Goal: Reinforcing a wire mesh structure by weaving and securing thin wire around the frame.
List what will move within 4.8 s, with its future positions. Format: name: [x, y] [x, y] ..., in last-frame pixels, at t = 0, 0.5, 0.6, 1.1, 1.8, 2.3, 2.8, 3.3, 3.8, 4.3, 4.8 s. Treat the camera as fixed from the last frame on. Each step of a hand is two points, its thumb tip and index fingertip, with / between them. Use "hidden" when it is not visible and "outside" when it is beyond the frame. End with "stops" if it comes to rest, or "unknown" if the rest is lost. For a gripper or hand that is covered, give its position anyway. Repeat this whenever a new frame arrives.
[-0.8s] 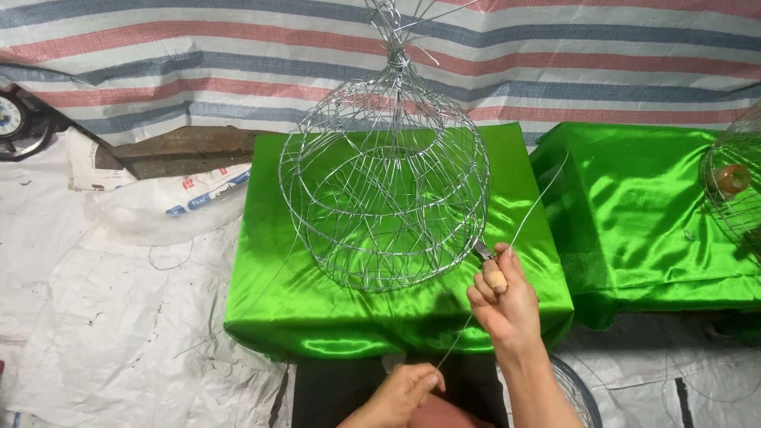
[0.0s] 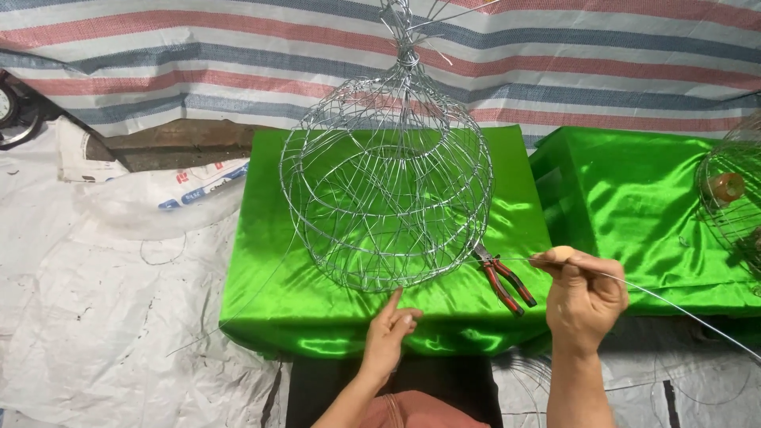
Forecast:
long thin wire strand: [636, 287] [650, 288] [638, 292] [620, 301] [601, 307] [565, 323] [583, 300] [521, 239] [393, 299] [390, 308] [385, 328]
left hand: [409, 315]/[397, 287] [409, 310]/[393, 281] [412, 310]/[393, 281] [412, 312]/[390, 284] [436, 330]/[393, 287] [426, 328]/[391, 289] [409, 305]/[402, 285] [376, 346]/[370, 361] [325, 410]/[330, 408] [362, 399]/[368, 390] [378, 375]/[367, 377]
right hand: [568, 264]/[571, 260] [573, 259]/[576, 258] [555, 261]/[559, 258] [524, 265]/[523, 265] [506, 271]/[500, 265] [498, 278]/[481, 286] [468, 261]/[461, 262] [447, 250]/[444, 245] [435, 258]/[431, 255] [427, 261]/[426, 260] [410, 273]/[413, 273]

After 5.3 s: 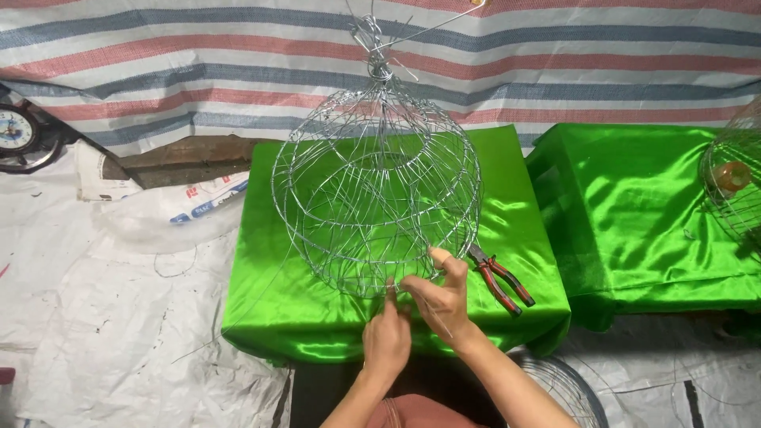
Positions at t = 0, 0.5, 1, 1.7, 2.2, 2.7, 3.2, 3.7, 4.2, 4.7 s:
long thin wire strand: [396, 303] [406, 300] [404, 303] [402, 342] [397, 354] [397, 343] [389, 376] [409, 390] [457, 327] [448, 227]
left hand: [401, 310]/[391, 289] [395, 294]/[403, 295] [396, 318]/[395, 309] [394, 299]/[415, 316] [413, 321]/[415, 309] [398, 318]/[399, 332] [405, 316]/[411, 321] [402, 306]/[413, 307] [401, 305]/[414, 302] [408, 310]/[418, 314]
right hand: [403, 280]/[403, 282] [408, 294]/[408, 290] [399, 282]/[399, 285] [403, 318]/[404, 313] [412, 313]/[406, 298] [399, 303]/[404, 296] [381, 387]/[379, 368] [396, 396]/[408, 379] [456, 340]/[447, 358] [458, 276]/[454, 310]

